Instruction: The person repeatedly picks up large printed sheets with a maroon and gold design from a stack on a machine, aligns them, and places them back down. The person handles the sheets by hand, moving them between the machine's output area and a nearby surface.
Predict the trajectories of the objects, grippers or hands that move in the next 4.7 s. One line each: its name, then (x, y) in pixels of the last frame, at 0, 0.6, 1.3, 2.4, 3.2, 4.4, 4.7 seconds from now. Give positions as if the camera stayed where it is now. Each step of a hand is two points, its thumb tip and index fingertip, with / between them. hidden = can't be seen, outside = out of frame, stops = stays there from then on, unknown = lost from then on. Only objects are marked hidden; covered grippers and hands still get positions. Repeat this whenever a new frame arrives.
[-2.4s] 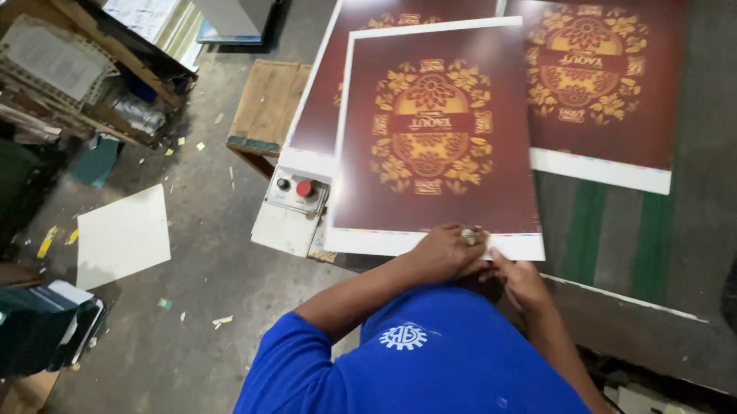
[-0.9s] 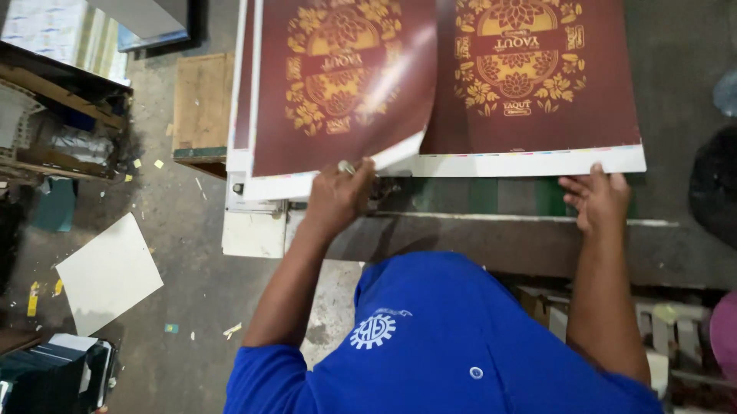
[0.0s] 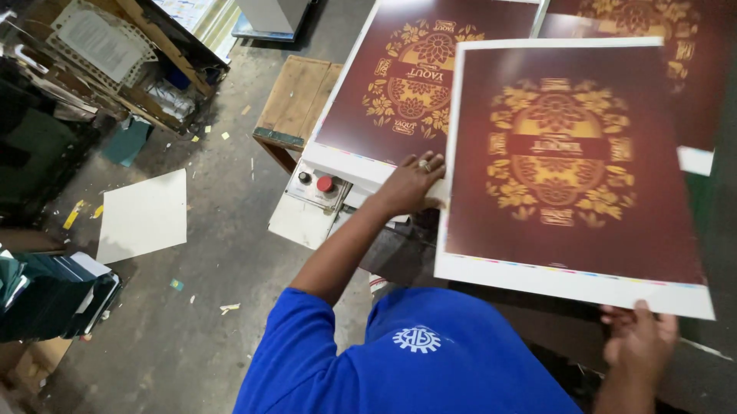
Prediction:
maroon and gold printed sheet: (561, 159) (620, 190) (632, 118) (632, 118) hidden hidden hidden
maroon and gold printed sheet: (417, 78) (421, 85) (448, 109) (594, 184) (608, 147) hidden hidden
maroon and gold printed sheet: hidden hidden hidden (422, 77) (440, 100) (586, 163) (612, 189)
left hand: (444, 206)/(446, 169) (420, 158)/(423, 151) (456, 219)/(458, 207) (437, 200)/(438, 164) (443, 194)/(447, 185) (448, 207)/(453, 168) (438, 198)/(445, 177)
right hand: (638, 302)/(646, 289) (666, 349)/(669, 340) (624, 272)/(638, 265) (674, 337)/(680, 328) (655, 265)/(662, 258) (661, 311)/(666, 302) (684, 347)/(686, 339)

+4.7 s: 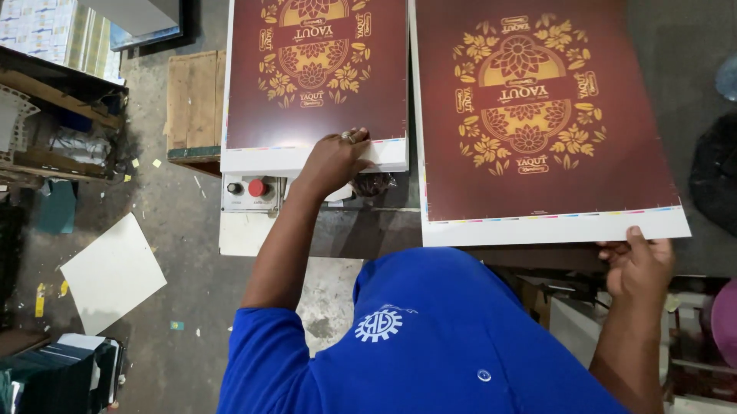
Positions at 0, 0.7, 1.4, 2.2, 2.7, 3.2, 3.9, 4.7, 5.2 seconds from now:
maroon and gold printed sheet: (527, 99) (514, 13) outside hidden hidden hidden hidden hidden hidden
maroon and gold printed sheet: (314, 46) (310, 48) (416, 79) (536, 105) (523, 27) outside hidden hidden hidden
maroon and gold printed sheet: hidden hidden (259, 50) (294, 41) (324, 66) (338, 90) (521, 72) (526, 45) outside
maroon and gold printed sheet: hidden hidden hidden hidden hidden (224, 83) (224, 83) (315, 41) (307, 31)
left hand: (368, 165)/(366, 141) (348, 148)/(344, 146) (399, 159)/(407, 148) (336, 131)/(335, 130) (367, 171)/(366, 160) (422, 201)/(417, 189) (389, 167)/(373, 124) (350, 124)/(342, 133) (348, 146)/(346, 132)
right hand: (633, 226)/(634, 217) (585, 128)/(586, 121) (546, 180)/(547, 167) (630, 233)/(636, 220) (603, 129)/(600, 123) (490, 184)/(485, 168) (623, 210)/(626, 198) (610, 167)/(612, 156) (597, 50)/(587, 53)

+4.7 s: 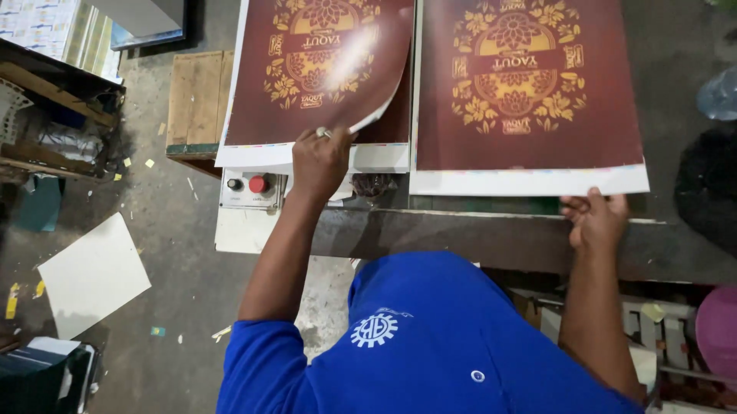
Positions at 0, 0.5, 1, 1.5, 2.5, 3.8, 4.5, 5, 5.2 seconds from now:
maroon and gold printed sheet: (519, 69) outside outside hidden hidden hidden hidden hidden hidden
maroon and gold printed sheet: (321, 52) (315, 41) (387, 78) (539, 88) outside hidden hidden hidden hidden
maroon and gold printed sheet: hidden hidden (256, 50) (256, 50) (318, 40) (527, 70) outside outside hidden
maroon and gold printed sheet: hidden hidden hidden hidden hidden (318, 51) (341, 58) (440, 70) (501, 70)
left hand: (349, 134)/(342, 142) (347, 154)/(346, 141) (451, 203)/(448, 179) (378, 166)/(368, 133) (370, 153)/(373, 135) (364, 150)/(360, 150) (418, 180)/(417, 161) (411, 178)/(403, 163) (398, 179)/(384, 144)
right hand: (595, 188)/(596, 178) (583, 79)/(574, 81) (488, 186)/(488, 173) (630, 216)/(642, 201) (505, 172)/(502, 157) (602, 185)/(607, 176) (482, 185)/(475, 168) (551, 182)/(552, 173) (597, 197)/(601, 189)

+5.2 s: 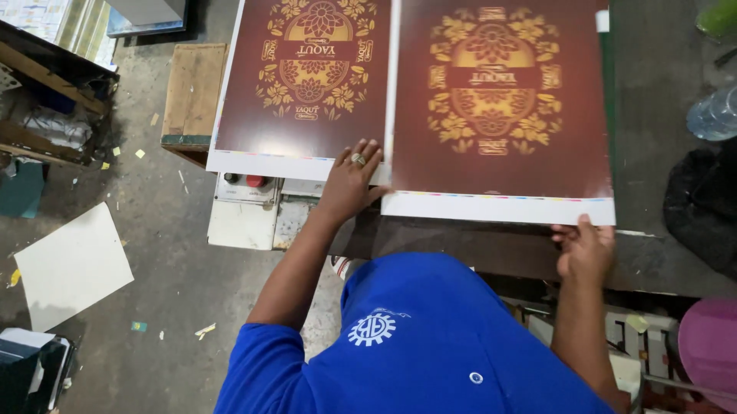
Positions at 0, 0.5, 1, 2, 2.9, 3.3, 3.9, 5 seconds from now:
maroon and gold printed sheet: (495, 86) (516, 106) (514, 90) outside hidden hidden hidden hidden
maroon and gold printed sheet: (314, 60) (313, 57) (311, 56) outside outside (524, 6) outside hidden
maroon and gold printed sheet: hidden hidden hidden hidden (320, 26) (320, 26) (326, 6) (525, 22)
left hand: (391, 188)/(379, 152) (366, 160)/(363, 158) (365, 167)/(363, 161) (370, 159)/(375, 140) (417, 140)/(414, 119) (369, 170)/(361, 134) (352, 134)/(354, 122) (383, 169)/(375, 137)
right hand: (582, 214)/(586, 206) (599, 229)/(599, 219) (593, 206)/(593, 198) outside (534, 150)/(537, 140) (579, 143)/(580, 134) (568, 30)/(559, 33) (567, 166)/(568, 158)

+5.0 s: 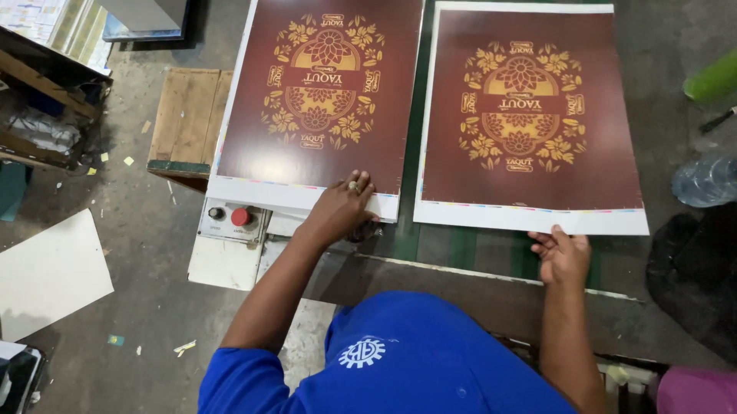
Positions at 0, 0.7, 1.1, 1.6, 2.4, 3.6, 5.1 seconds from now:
maroon and gold printed sheet: (524, 110) outside outside hidden hidden hidden hidden
maroon and gold printed sheet: (321, 86) (317, 81) (391, 107) (523, 116) (518, 52) (528, 28) hidden
maroon and gold printed sheet: hidden hidden (267, 73) (267, 73) (326, 85) (539, 155) outside
maroon and gold printed sheet: hidden hidden hidden hidden hidden (330, 88) (454, 158)
left hand: (374, 218)/(369, 184) (361, 198)/(361, 186) (468, 238)/(458, 235) (389, 218)/(380, 178) (358, 186)/(359, 181) (374, 214)/(371, 185) (398, 216)/(394, 202)
right hand: (557, 225)/(558, 216) (537, 141)/(533, 139) (436, 251)/(434, 230) (564, 240)/(569, 233) (554, 156)/(545, 155) (593, 273)/(596, 262) (532, 253)/(534, 243)

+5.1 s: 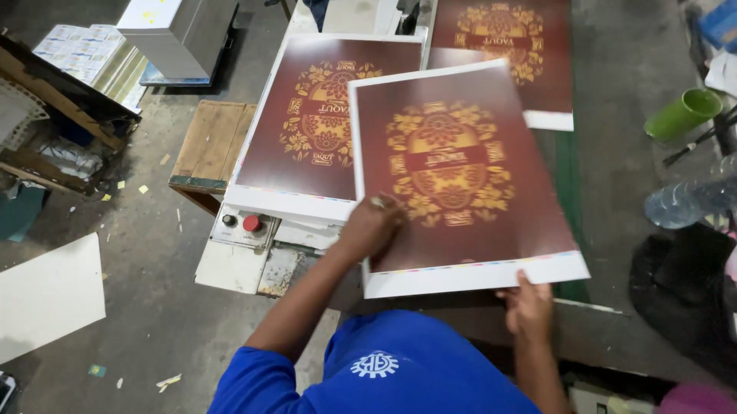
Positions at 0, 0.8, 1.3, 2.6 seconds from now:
maroon and gold printed sheet: (449, 169) (505, 159) (499, 105) hidden
maroon and gold printed sheet: (319, 115) (343, 108) (341, 123) (504, 171)
left hand: (398, 227)/(394, 215) (362, 205)/(363, 202) (376, 216)/(375, 210) (351, 174)/(348, 174)
right hand: (520, 271)/(522, 263) (540, 256)/(542, 250) (507, 236)/(501, 230) (562, 285)/(566, 276)

